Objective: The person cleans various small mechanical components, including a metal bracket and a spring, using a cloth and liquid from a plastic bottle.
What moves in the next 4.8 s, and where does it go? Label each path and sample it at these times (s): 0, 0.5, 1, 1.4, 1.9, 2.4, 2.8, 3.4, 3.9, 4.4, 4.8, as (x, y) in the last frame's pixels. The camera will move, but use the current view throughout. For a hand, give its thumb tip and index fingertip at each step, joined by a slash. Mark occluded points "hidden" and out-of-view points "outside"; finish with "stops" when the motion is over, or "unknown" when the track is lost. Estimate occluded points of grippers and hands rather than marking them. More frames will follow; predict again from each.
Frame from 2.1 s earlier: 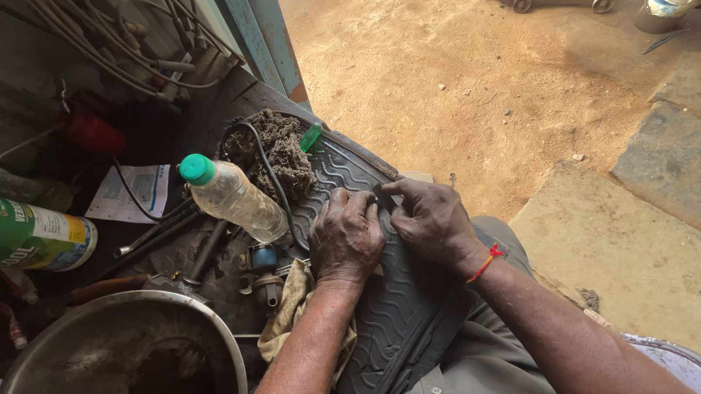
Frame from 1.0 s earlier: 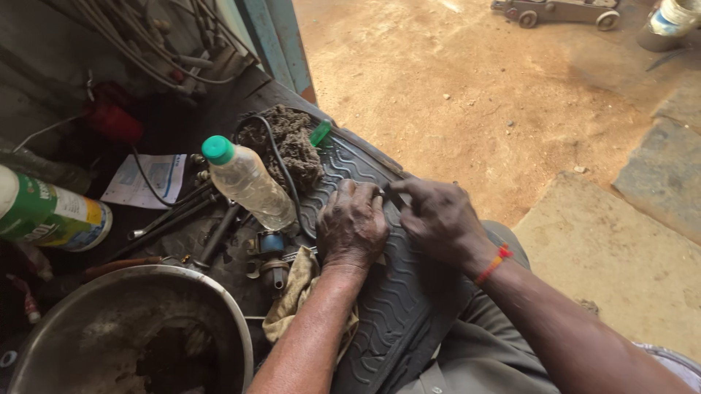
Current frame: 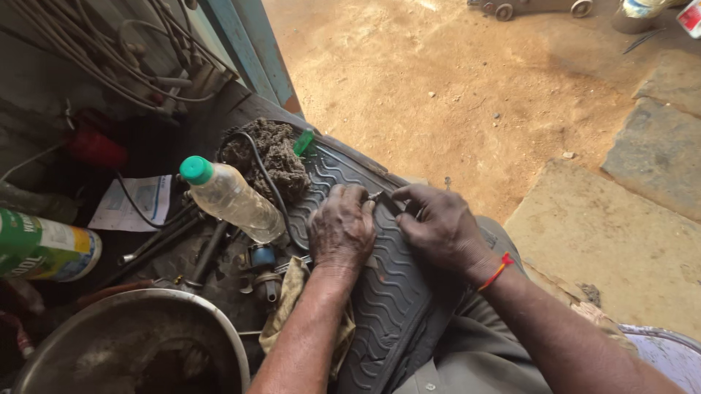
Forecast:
flat black scraper blade: (392, 206) (387, 203) (393, 192) (394, 194) (394, 193) (380, 191) (383, 193) (381, 198) (381, 194) (399, 186) (424, 202)
right hand: (401, 216)/(394, 196) (396, 215)/(383, 198) (399, 203)/(393, 182) (399, 206)/(394, 182) (400, 206)/(394, 179) (389, 201)/(382, 181) (394, 202)/(384, 184) (392, 208)/(382, 188) (390, 204)/(382, 187) (409, 204)/(402, 176) (424, 193)/(404, 178)

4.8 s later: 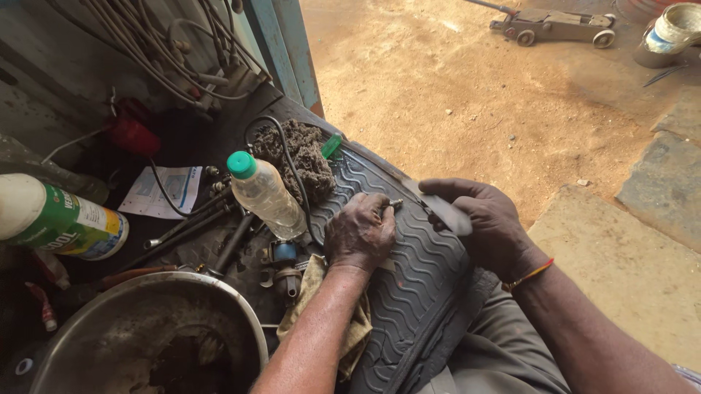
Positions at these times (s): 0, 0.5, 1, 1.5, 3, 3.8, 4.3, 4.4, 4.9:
right hand: (445, 204)/(426, 189) (412, 216)/(420, 208) (417, 211)/(406, 197) stops

